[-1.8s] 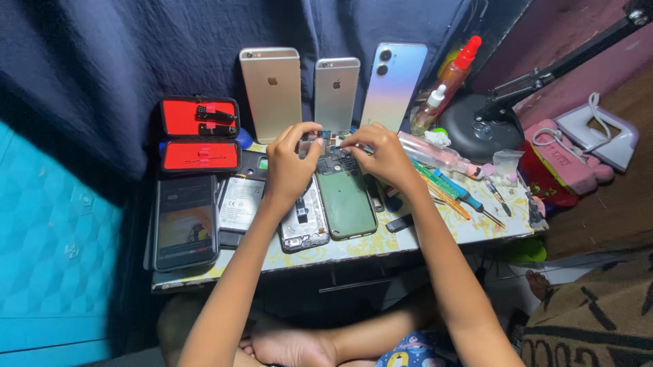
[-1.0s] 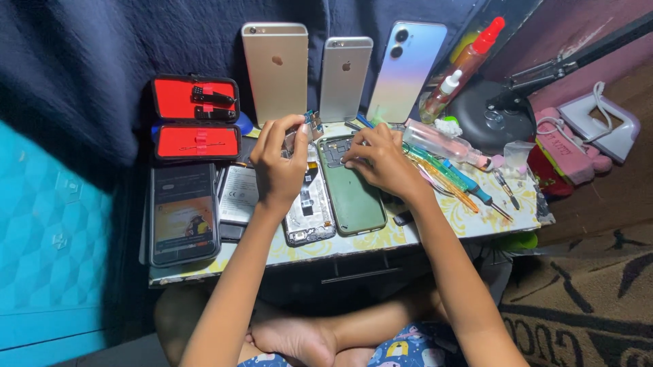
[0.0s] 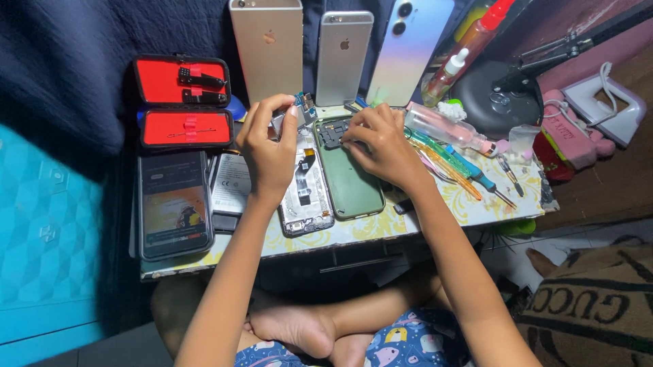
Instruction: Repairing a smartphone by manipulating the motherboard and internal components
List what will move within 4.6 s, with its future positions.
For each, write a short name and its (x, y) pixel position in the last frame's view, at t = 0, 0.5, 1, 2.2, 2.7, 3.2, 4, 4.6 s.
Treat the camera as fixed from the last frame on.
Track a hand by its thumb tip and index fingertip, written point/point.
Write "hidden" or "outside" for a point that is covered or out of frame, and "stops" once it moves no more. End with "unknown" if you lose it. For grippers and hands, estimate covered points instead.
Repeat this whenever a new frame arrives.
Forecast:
black plastic motherboard cover: (337, 133) (340, 134) (337, 134) (337, 134) (368, 98) (348, 110) (380, 91) (379, 114)
right hand: (347, 145)/(347, 142) (334, 151)/(339, 121) (326, 154)/(334, 122) (329, 155)/(328, 120) (374, 105)/(393, 66) (348, 124)/(357, 95) (367, 112)/(403, 75) (366, 125)/(373, 104)

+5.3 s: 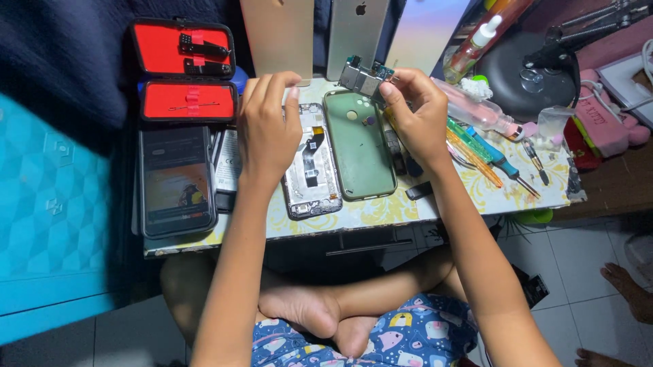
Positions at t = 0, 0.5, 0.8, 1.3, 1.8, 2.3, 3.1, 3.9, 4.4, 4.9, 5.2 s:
blue phone motherboard: (365, 80) (359, 84) (362, 81) (372, 74) (383, 71) (392, 77) (353, 151) (356, 215) (424, 191) (355, 108) (342, 119)
phone chassis with flex cable: (310, 161) (312, 165) (312, 149) (291, 122) (309, 125) (315, 138) (321, 142) (314, 133) (323, 145) (336, 158) (337, 158)
left hand: (294, 87)/(297, 80) (324, 156)/(305, 97) (332, 146)/(299, 84) (284, 87)/(280, 83) (281, 78)/(322, 74) (249, 75)/(333, 98) (285, 73)/(337, 81) (271, 73)/(330, 98) (277, 80)/(349, 112) (292, 90)/(371, 115) (292, 89)/(373, 122)
right hand: (384, 84)/(386, 75) (377, 88)/(380, 79) (381, 86)/(384, 76) (391, 80)/(392, 79) (403, 76)/(405, 71) (405, 81)/(403, 69) (365, 141)/(365, 134) (369, 198)/(367, 197) (427, 167)/(421, 156) (376, 109)/(385, 96) (365, 119)/(370, 104)

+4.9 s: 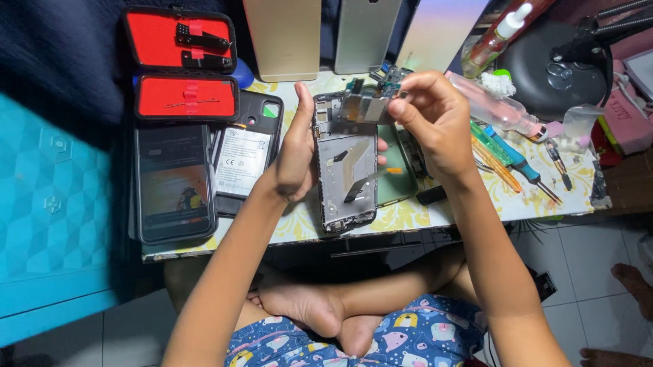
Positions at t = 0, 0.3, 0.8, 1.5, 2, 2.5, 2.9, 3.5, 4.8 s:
blue phone motherboard: (367, 104) (352, 115) (349, 117) (400, 63) (398, 80) (398, 85) (384, 89) (381, 88) (343, 111)
phone chassis with flex cable: (346, 161) (347, 161) (348, 160) (339, 156) (335, 152) (338, 156) (337, 156) (337, 156) (343, 157)
left hand: (299, 86)/(385, 112) (299, 84)/(387, 121) (302, 91)/(378, 111) (287, 80)/(373, 121) (280, 77)/(367, 108) (290, 79)/(375, 119) (290, 79)/(374, 111) (289, 79)/(372, 114) (305, 70)/(332, 78)
right hand: (391, 105)/(401, 91) (378, 116)/(383, 99) (368, 118)/(376, 93) (408, 89)/(428, 65) (436, 105)/(407, 71) (409, 90)/(410, 79) (395, 91)/(422, 47) (388, 102)/(411, 60) (366, 131)/(368, 102)

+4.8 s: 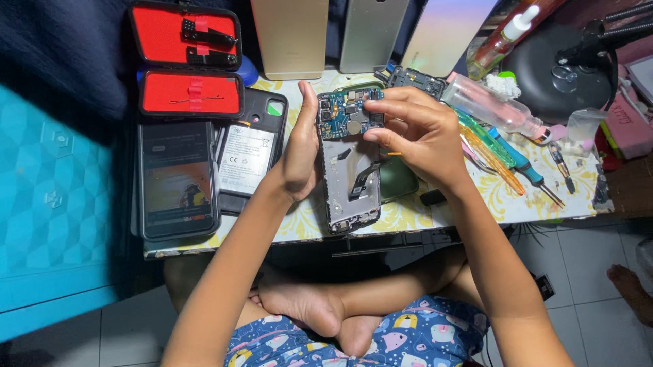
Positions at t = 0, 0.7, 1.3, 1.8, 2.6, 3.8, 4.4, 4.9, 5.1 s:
blue phone motherboard: (349, 113) (348, 110) (350, 110) (360, 122) (369, 142) (370, 143) (367, 129) (355, 110) (368, 79)
phone chassis with flex cable: (350, 160) (354, 158) (353, 160) (356, 171) (356, 185) (355, 185) (357, 178) (359, 165) (362, 141)
left hand: (315, 71)/(340, 79) (369, 123)/(366, 125) (356, 123)/(370, 127) (372, 136)/(367, 135) (388, 166)/(386, 172) (380, 161)/(377, 169) (389, 146)/(380, 152) (381, 119)/(365, 115) (376, 124)/(376, 118)
right hand: (372, 133)/(375, 105) (365, 126)/(368, 104) (387, 108)/(387, 79) (387, 112)/(383, 101) (379, 128)/(372, 131) (380, 134)/(380, 134) (396, 121)/(366, 104) (375, 130)/(372, 136) (400, 103)/(391, 110)

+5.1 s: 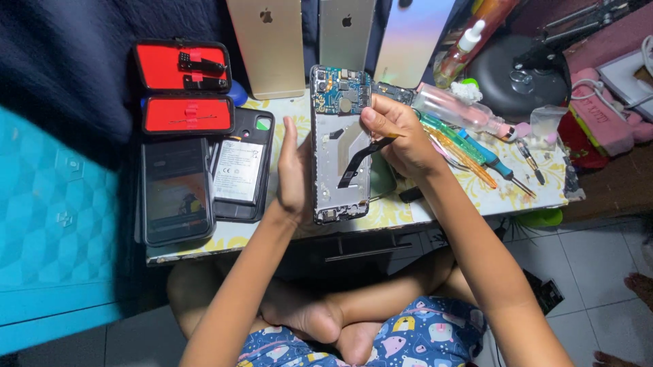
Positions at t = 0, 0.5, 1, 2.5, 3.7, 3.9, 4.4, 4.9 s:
blue phone motherboard: (340, 91) (318, 42) (310, 70) (324, 131) (328, 136) (318, 132) (295, 128) (297, 124)
phone chassis with flex cable: (340, 145) (311, 113) (301, 132) (326, 175) (327, 179) (321, 176) (306, 171) (307, 168)
left hand: (340, 123)/(345, 121) (399, 195)/(396, 177) (382, 191)/(373, 187) (318, 165)/(317, 157) (320, 171)/(316, 162) (309, 168)/(311, 160) (296, 162)/(296, 153) (316, 166)/(296, 145)
right hand: (369, 109)/(363, 116) (350, 77)/(337, 78) (339, 104)/(328, 104) (323, 115)/(306, 107) (313, 132)/(312, 118) (322, 124)/(311, 99) (360, 81)/(356, 83) (361, 125)/(361, 119)

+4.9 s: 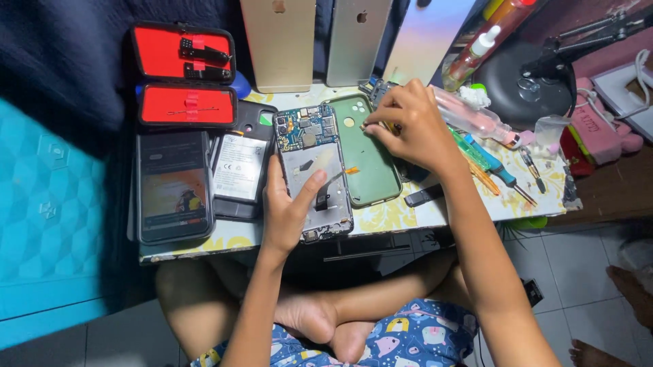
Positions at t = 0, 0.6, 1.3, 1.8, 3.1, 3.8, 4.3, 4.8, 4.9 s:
blue phone motherboard: (306, 127) (311, 128) (309, 128) (308, 126) (311, 129) (310, 129) (302, 138) (301, 155) (301, 155)
phone chassis with flex cable: (314, 173) (318, 174) (319, 175) (316, 172) (320, 172) (319, 172) (317, 180) (321, 191) (320, 191)
left hand: (325, 172)/(303, 148) (344, 179)/(309, 152) (347, 188)/(296, 149) (341, 186)/(286, 147) (317, 175)/(302, 148) (318, 173)/(298, 148) (316, 179)/(299, 145) (314, 170)/(299, 148) (318, 171)/(300, 147)
right hand: (369, 129)/(369, 123) (371, 122)/(373, 125) (350, 122)/(350, 109) (328, 150)/(324, 152) (340, 144)/(342, 133) (349, 143)/(355, 131) (337, 148)/(339, 150) (327, 156)/(328, 149) (325, 158)/(320, 157)

